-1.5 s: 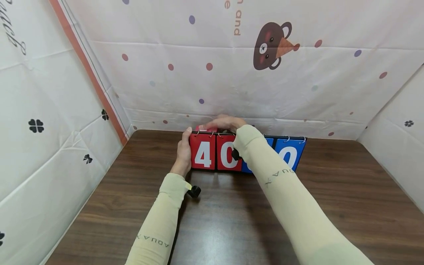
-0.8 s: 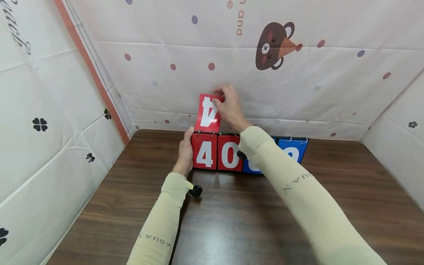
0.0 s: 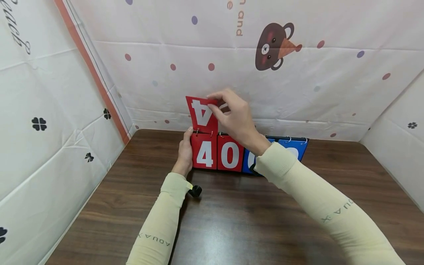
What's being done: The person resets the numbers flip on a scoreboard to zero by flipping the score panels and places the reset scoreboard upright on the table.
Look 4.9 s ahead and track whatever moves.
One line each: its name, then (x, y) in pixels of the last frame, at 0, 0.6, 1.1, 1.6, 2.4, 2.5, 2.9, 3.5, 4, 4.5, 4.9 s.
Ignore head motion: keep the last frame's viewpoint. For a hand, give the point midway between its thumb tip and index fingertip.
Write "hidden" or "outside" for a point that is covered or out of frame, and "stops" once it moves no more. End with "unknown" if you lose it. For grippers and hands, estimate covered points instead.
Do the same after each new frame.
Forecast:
red score card (3 front, 4 back): (203, 114) (193, 132) (197, 145) (200, 154) (203, 155) stops
right hand: (209, 102) (203, 137) (202, 162) (204, 180) (208, 179) (208, 178) (210, 177) (212, 176) (201, 160) (202, 126) (205, 118)

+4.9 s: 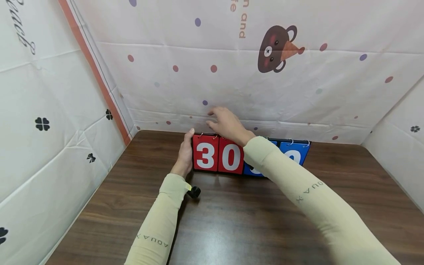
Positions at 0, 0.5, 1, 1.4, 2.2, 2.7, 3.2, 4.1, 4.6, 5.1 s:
red score card (2 front, 3 back): hidden hidden hidden hidden (207, 132) (209, 131) (211, 126) (211, 114) (205, 115) (199, 134)
right hand: (207, 119) (206, 130) (208, 133) (209, 132) (206, 134) (210, 124) (212, 124) (215, 98) (207, 100) (198, 139)

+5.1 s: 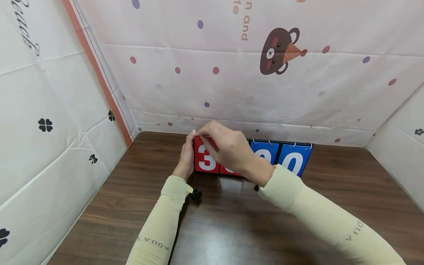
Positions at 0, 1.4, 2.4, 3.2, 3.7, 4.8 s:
red score card (2 front, 3 back): (201, 135) (206, 157) stops
right hand: (200, 141) (205, 180) (205, 178) (201, 147) (202, 121) (209, 135)

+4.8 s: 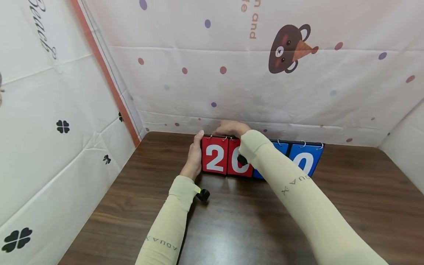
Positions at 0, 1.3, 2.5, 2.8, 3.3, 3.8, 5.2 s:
red score card (1 front, 2 back): hidden hidden (220, 128) (217, 124) (219, 115) (212, 119) (212, 159)
right hand: (216, 136) (216, 138) (227, 120) (223, 112) (226, 101) (215, 105) (212, 185)

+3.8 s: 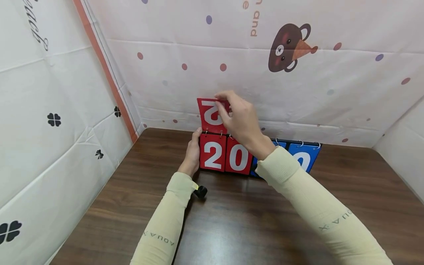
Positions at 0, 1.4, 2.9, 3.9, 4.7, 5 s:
red score card (1 front, 2 back): (212, 116) (211, 156) stops
right hand: (216, 102) (211, 182) (214, 176) (209, 116) (211, 133) (212, 135)

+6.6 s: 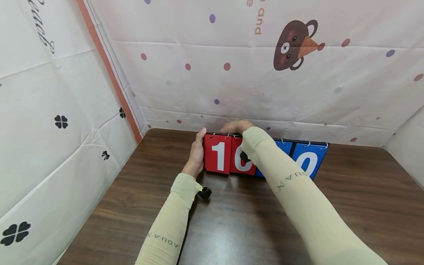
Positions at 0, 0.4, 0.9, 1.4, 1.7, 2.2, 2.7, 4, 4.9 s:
red score card (0 front, 1 back): hidden hidden (218, 131) (220, 121) (221, 117) (221, 116) (217, 114) (217, 154) hidden
right hand: (222, 133) (220, 134) (218, 131) (218, 114) (218, 105) (223, 99) (216, 98) (212, 178) unknown

